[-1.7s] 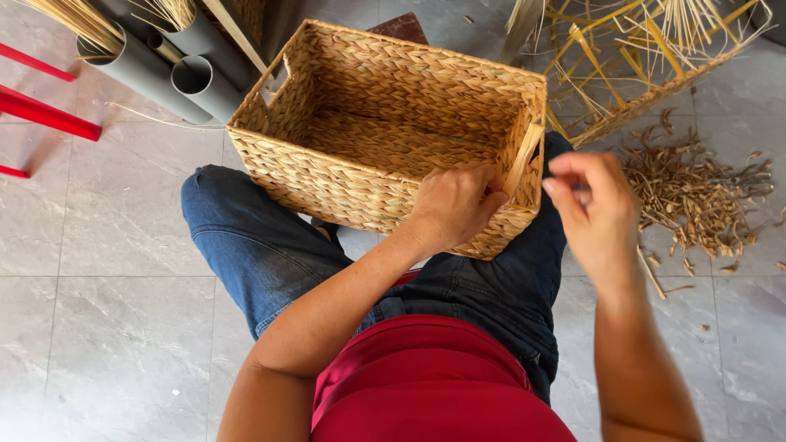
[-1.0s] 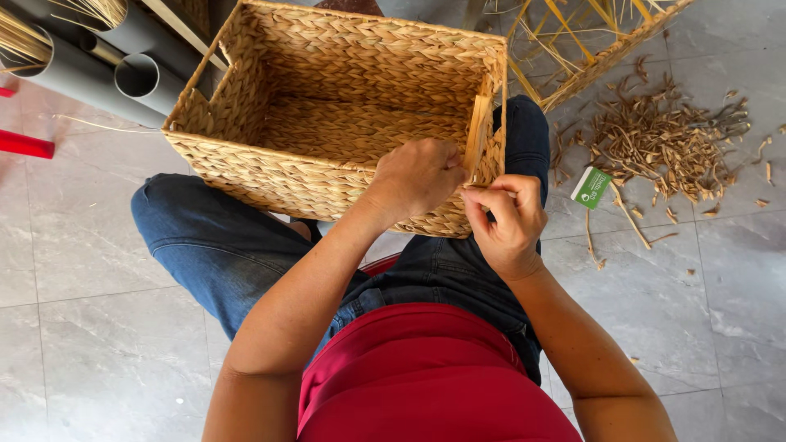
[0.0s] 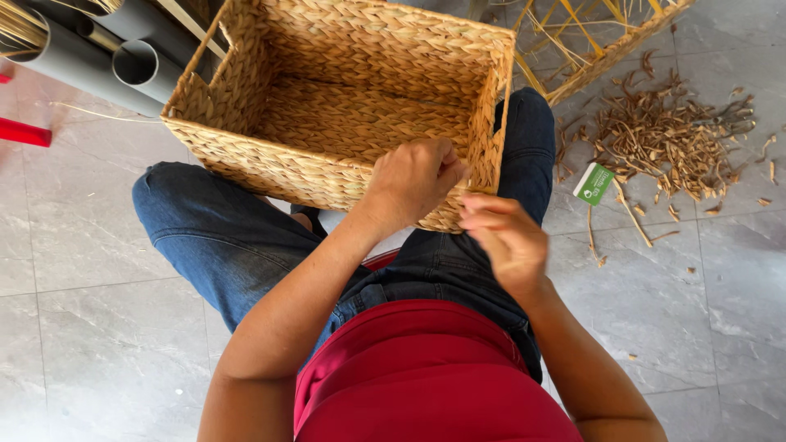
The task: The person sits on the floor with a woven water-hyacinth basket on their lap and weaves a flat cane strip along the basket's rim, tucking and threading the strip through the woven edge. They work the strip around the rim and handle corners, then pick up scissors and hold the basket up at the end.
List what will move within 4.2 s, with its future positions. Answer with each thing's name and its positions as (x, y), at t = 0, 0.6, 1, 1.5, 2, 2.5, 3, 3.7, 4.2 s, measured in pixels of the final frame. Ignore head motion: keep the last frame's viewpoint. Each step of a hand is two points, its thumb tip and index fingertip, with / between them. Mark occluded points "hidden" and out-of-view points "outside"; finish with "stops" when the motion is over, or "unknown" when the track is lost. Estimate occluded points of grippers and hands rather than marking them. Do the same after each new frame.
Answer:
woven water-hyacinth basket: (346, 106) (350, 110) (357, 127) (358, 129) (350, 129) stops
flat pale weaving strip: (468, 203) (524, 284) (570, 176) (518, 42) (544, 102) (525, 127) (511, 126) (508, 123) (515, 122)
left hand: (465, 167)/(447, 166) (447, 199)/(470, 180) (477, 186)/(489, 173) (504, 166)/(498, 160) (504, 171)/(494, 162) (499, 186)/(483, 173) (498, 184)/(481, 161) (496, 179)/(484, 160) (493, 156)/(483, 158)
right hand: (474, 227)/(467, 218) (492, 266)/(495, 256) (530, 172)/(512, 160) (522, 45)/(528, 2) (586, 50)/(576, 42) (526, 122)/(517, 120) (503, 128)/(503, 135) (508, 140)/(499, 104) (511, 178)/(520, 173)

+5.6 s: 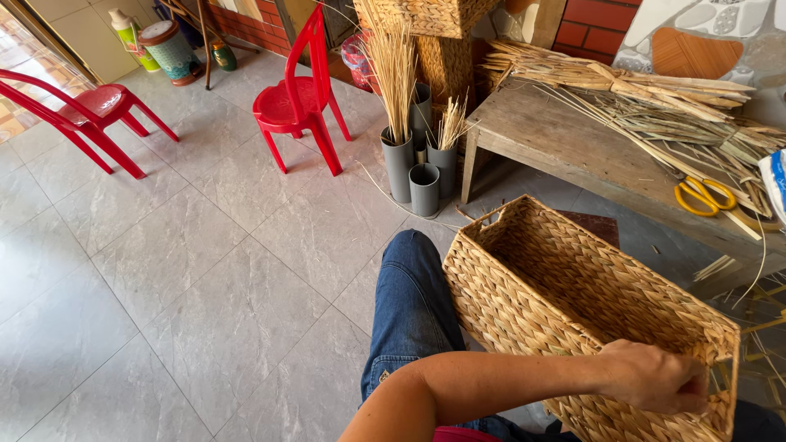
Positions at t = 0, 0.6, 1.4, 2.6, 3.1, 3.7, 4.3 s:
woven water-hyacinth basket: (589, 322) (576, 322) (574, 312) (579, 312) (568, 308) stops
flat pale weaving strip: hidden outside (730, 429) (693, 414) (677, 435) outside outside
left hand: (718, 416)/(702, 406) (664, 438)/(705, 436) outside/(676, 436) outside/(674, 428) (672, 432)/(645, 421) (677, 435)/(649, 425) (678, 440)/(655, 426)
right hand: (696, 409)/(703, 414) outside (766, 424)/(752, 406) (690, 433)/(702, 383) outside outside outside

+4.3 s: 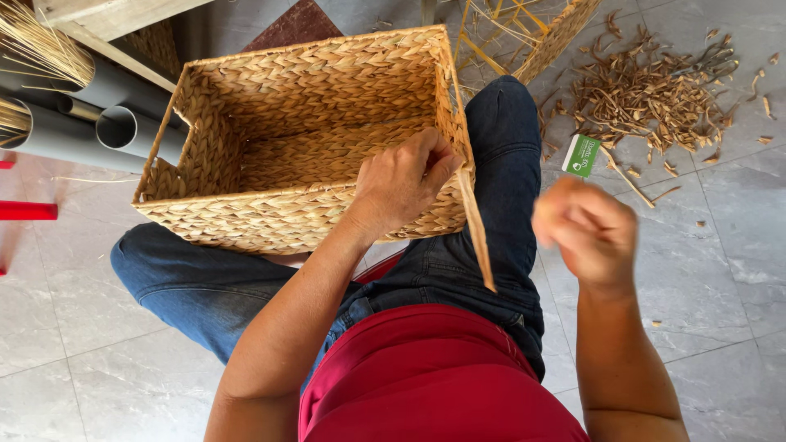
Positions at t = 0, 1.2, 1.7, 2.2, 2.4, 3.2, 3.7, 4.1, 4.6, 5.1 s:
woven water-hyacinth basket: (309, 145) (317, 144) (350, 134) (353, 131) (345, 125) (311, 151) (314, 147) (320, 145) (324, 145) (330, 145)
flat pale weaving strip: (475, 227) (497, 81) (514, 82) (526, 83) (530, 83) (484, 148) (473, 161) (485, 225) (485, 225) (519, 191)
left hand: (455, 161)/(440, 164) (473, 172)/(466, 155) (526, 135)/(518, 120) (513, 114)/(501, 96) (497, 137)/(507, 80) (464, 183)/(457, 166) (461, 189)/(455, 175) (464, 169)/(445, 166) (450, 182)/(449, 168) (432, 190)/(443, 174)
right hand: (554, 218)/(552, 208) (509, 91)/(483, 72) unknown

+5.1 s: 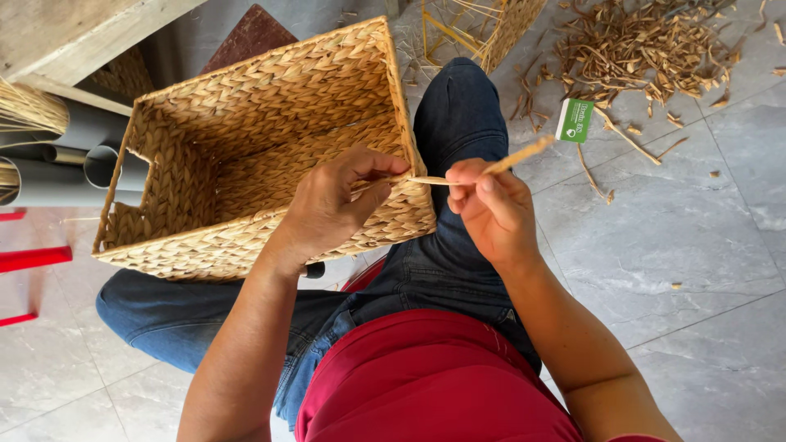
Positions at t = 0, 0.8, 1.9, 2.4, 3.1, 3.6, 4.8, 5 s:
woven water-hyacinth basket: (270, 157) (270, 154) (245, 146) (284, 148) (281, 147) (275, 168) (273, 177) (270, 181)
flat pale weaving strip: (481, 172) (430, 177) (356, 268) (377, 277) (372, 304) (350, 309) (339, 245) (327, 247)
left hand: (388, 186)/(397, 168) (389, 195)/(384, 177) (329, 285)/(329, 272) (348, 284)/(342, 277) (352, 291)/(346, 286) (341, 300)/(341, 284) (313, 239)/(316, 234) (296, 245)/(300, 221)
right hand: (486, 181)/(468, 175) (438, 171)/(428, 152) (339, 230)/(332, 215) (343, 250)/(343, 235) (329, 288)/(316, 282) (343, 310)/(326, 312) (356, 308)/(343, 292) (356, 297)/(343, 287)

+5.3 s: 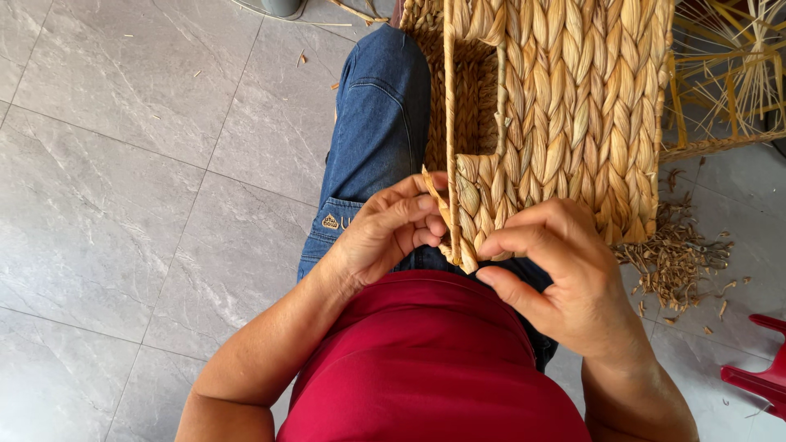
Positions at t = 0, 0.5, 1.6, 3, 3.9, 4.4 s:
flat pale weaving strip: (438, 200) (428, 199) hidden (448, 257) (480, 323) (541, 309)
left hand: (425, 198)/(447, 181) (433, 221)/(432, 201) (456, 263)/(471, 244) (448, 285)/(432, 290) (454, 376)/(492, 394) (445, 263)/(431, 247)
right hand: (483, 270)/(493, 246) (472, 265)/(486, 260) (470, 255)/(486, 248) (489, 262)/(496, 256) (462, 291)/(470, 274) (492, 287)/(518, 273)

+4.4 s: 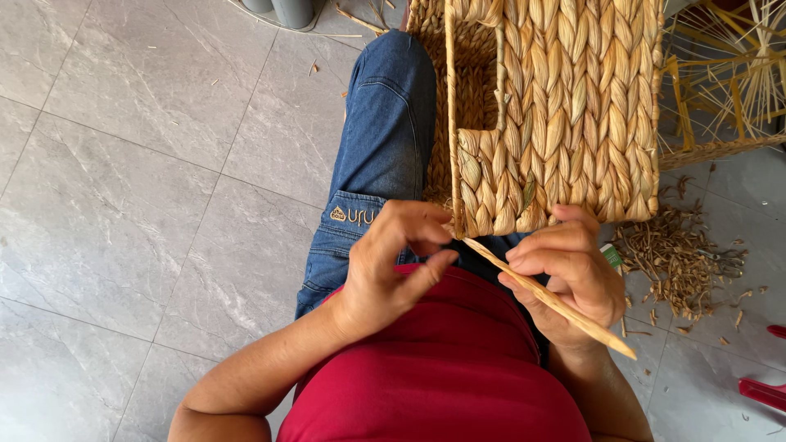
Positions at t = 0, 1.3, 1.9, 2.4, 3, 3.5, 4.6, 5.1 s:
flat pale weaving strip: (547, 297) (557, 190) (501, 236) (482, 238) (486, 228) (459, 174) (436, 180) (456, 202)
left hand: (452, 255)/(438, 237) (471, 242)/(445, 202) (455, 223)/(465, 211) (463, 220)/(471, 211) (468, 215)/(471, 210) (445, 153)/(444, 152) (415, 143)/(431, 144) (456, 189)/(463, 191)
right hand: (498, 276)/(524, 263) (526, 194)/(561, 135) (514, 213)/(520, 188) (487, 227)/(490, 214) (484, 230)/(493, 202) (515, 234)/(514, 206) (486, 202)/(484, 184) (484, 206)/(486, 186)

